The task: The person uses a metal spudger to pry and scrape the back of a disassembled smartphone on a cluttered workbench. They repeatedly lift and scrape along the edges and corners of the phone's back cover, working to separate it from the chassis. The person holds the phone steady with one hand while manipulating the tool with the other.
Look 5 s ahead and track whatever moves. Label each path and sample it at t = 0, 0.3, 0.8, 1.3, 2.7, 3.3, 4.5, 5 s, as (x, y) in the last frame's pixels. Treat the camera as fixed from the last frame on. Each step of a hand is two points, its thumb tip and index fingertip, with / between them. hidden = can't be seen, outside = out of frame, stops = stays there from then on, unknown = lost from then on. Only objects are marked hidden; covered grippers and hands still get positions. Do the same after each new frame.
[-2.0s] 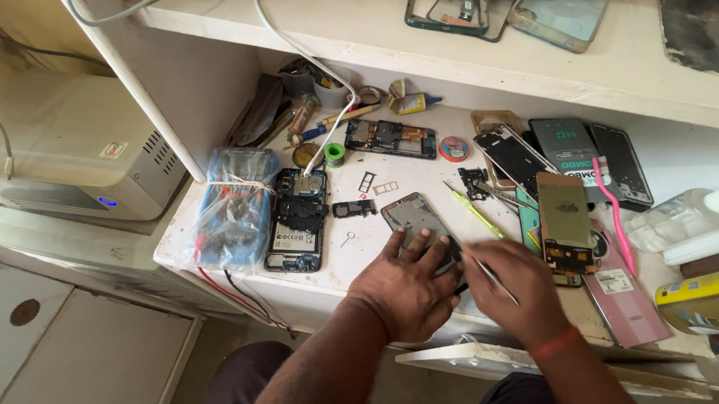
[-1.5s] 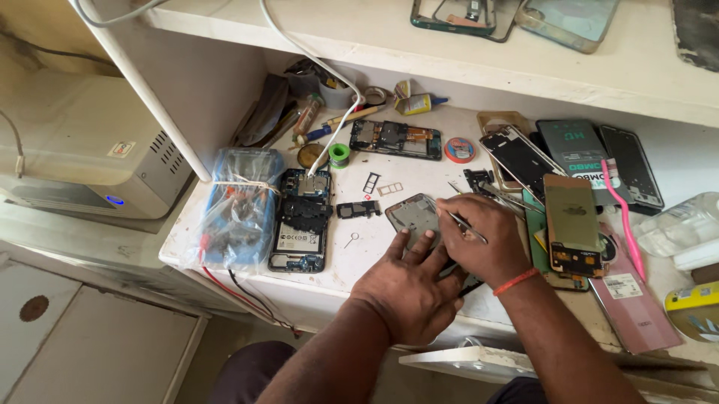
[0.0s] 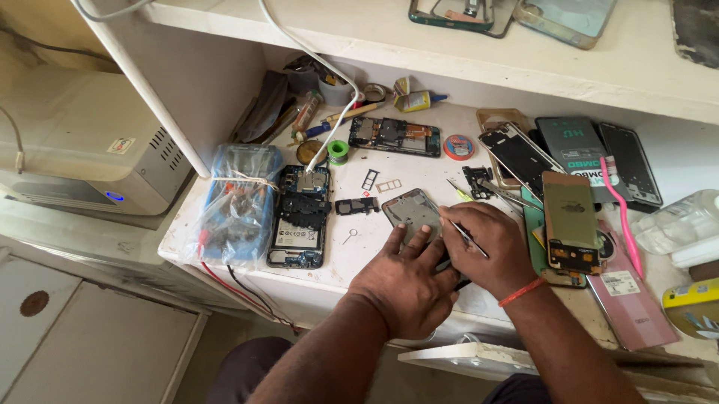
metal spudger: (464, 233) (520, 317) (459, 225) (503, 289) (499, 299) (495, 283) (501, 285) (495, 279)
right hand: (445, 226)/(445, 214) (495, 301)/(494, 283) (440, 216)/(439, 205) (480, 272)/(482, 260) (480, 281)/(482, 265) (473, 266)/(474, 251) (475, 265)/(478, 255) (471, 258)/(471, 247)

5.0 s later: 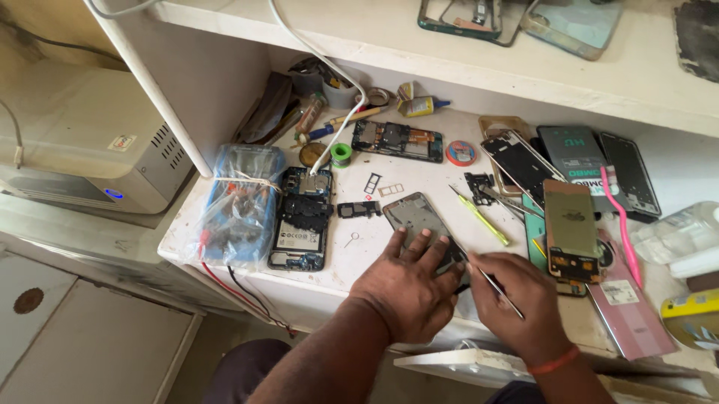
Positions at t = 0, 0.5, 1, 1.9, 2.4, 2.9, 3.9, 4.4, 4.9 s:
metal spudger: (495, 286) (468, 237) (476, 249) (476, 255) (479, 246) (524, 317) (504, 304) (458, 202) (456, 209)
right hand: (472, 265)/(472, 254) (446, 225)/(446, 215) (453, 232)/(451, 221) (457, 244)/(457, 232) (455, 234)/(456, 223) (492, 296)/(496, 285) (478, 277)/(482, 264) (440, 202)/(438, 193) (434, 204)/(433, 196)

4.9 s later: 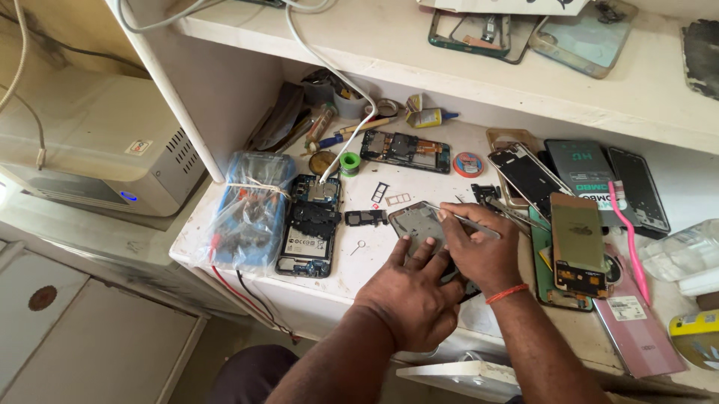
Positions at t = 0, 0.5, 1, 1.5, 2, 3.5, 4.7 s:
metal spudger: (464, 220) (460, 222) (461, 225) (463, 225) (477, 218) hidden (508, 234)
right hand: (443, 215)/(441, 207) (443, 213)/(443, 206) (443, 216)/(443, 209) (447, 217)/(445, 210) (457, 205)/(453, 194) (429, 207)/(429, 198) (488, 216)/(480, 194)

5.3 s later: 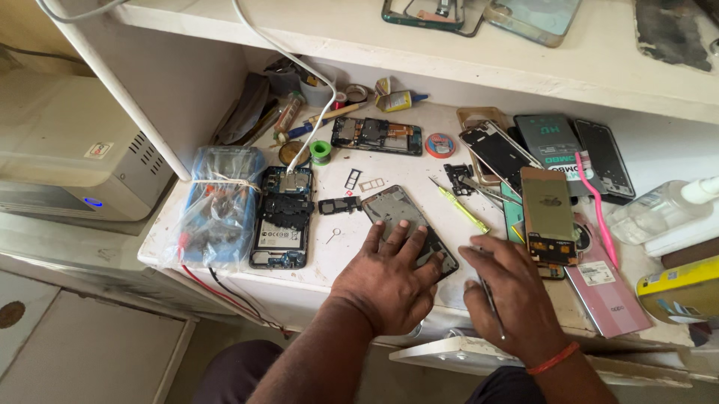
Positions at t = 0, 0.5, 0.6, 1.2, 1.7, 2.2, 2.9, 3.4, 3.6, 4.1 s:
metal spudger: (490, 299) (508, 325) (520, 335) (559, 310) (496, 316) (489, 316) (480, 274) (471, 256) (449, 219) (452, 229)
right hand: (474, 286)/(466, 249) (491, 300)/(474, 254) (497, 307)/(478, 252) (609, 295)/(516, 270) (467, 291)/(479, 276) (465, 288)/(474, 279) (452, 256)/(457, 250) (440, 232)/(446, 228) (424, 207)/(428, 201) (426, 211)/(428, 206)

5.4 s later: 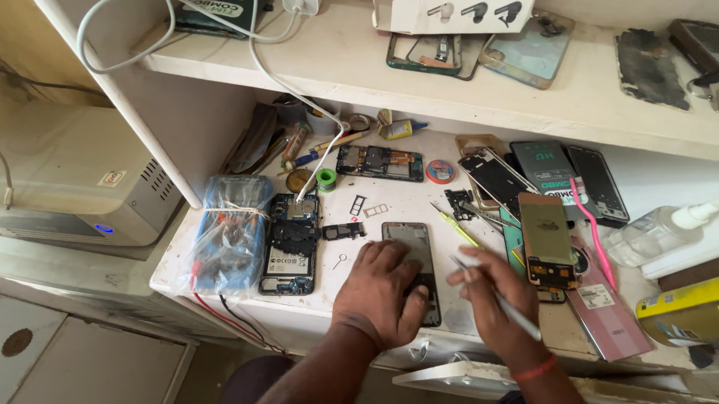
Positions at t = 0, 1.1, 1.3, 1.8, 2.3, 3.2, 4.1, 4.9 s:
metal spudger: (500, 300) (459, 262) (455, 261) (462, 265) (463, 262) (470, 248) (471, 232) (475, 244)
right hand: (465, 273)/(462, 258) (433, 248)/(434, 240) (431, 248)/(433, 240) (442, 247)/(443, 242) (441, 246)/(442, 240) (439, 240)/(438, 235) (437, 233)/(437, 227) (441, 237)/(440, 233)

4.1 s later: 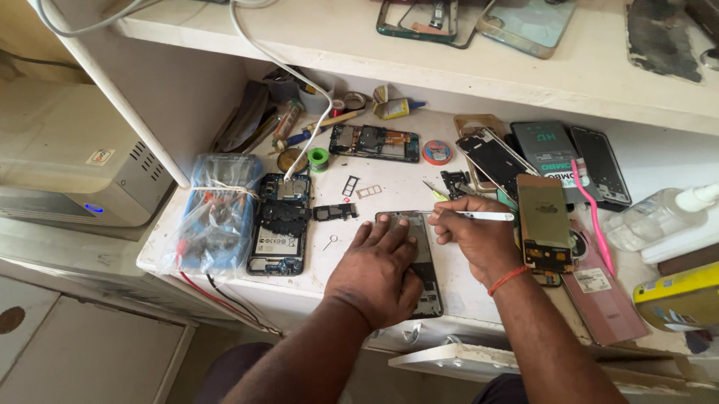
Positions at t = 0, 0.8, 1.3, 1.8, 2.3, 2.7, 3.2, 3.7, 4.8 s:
metal spudger: (469, 215) (472, 228) (486, 230) (466, 236) (461, 247) (467, 241) (461, 237) (452, 235) (470, 236)
right hand: (434, 216)/(433, 210) (438, 220)/(436, 216) (448, 221)/(449, 213) (439, 224)/(439, 221) (437, 227)/(440, 221) (440, 227)/(442, 221) (433, 227)/(435, 219) (427, 228)/(428, 218) (439, 222)/(442, 218)

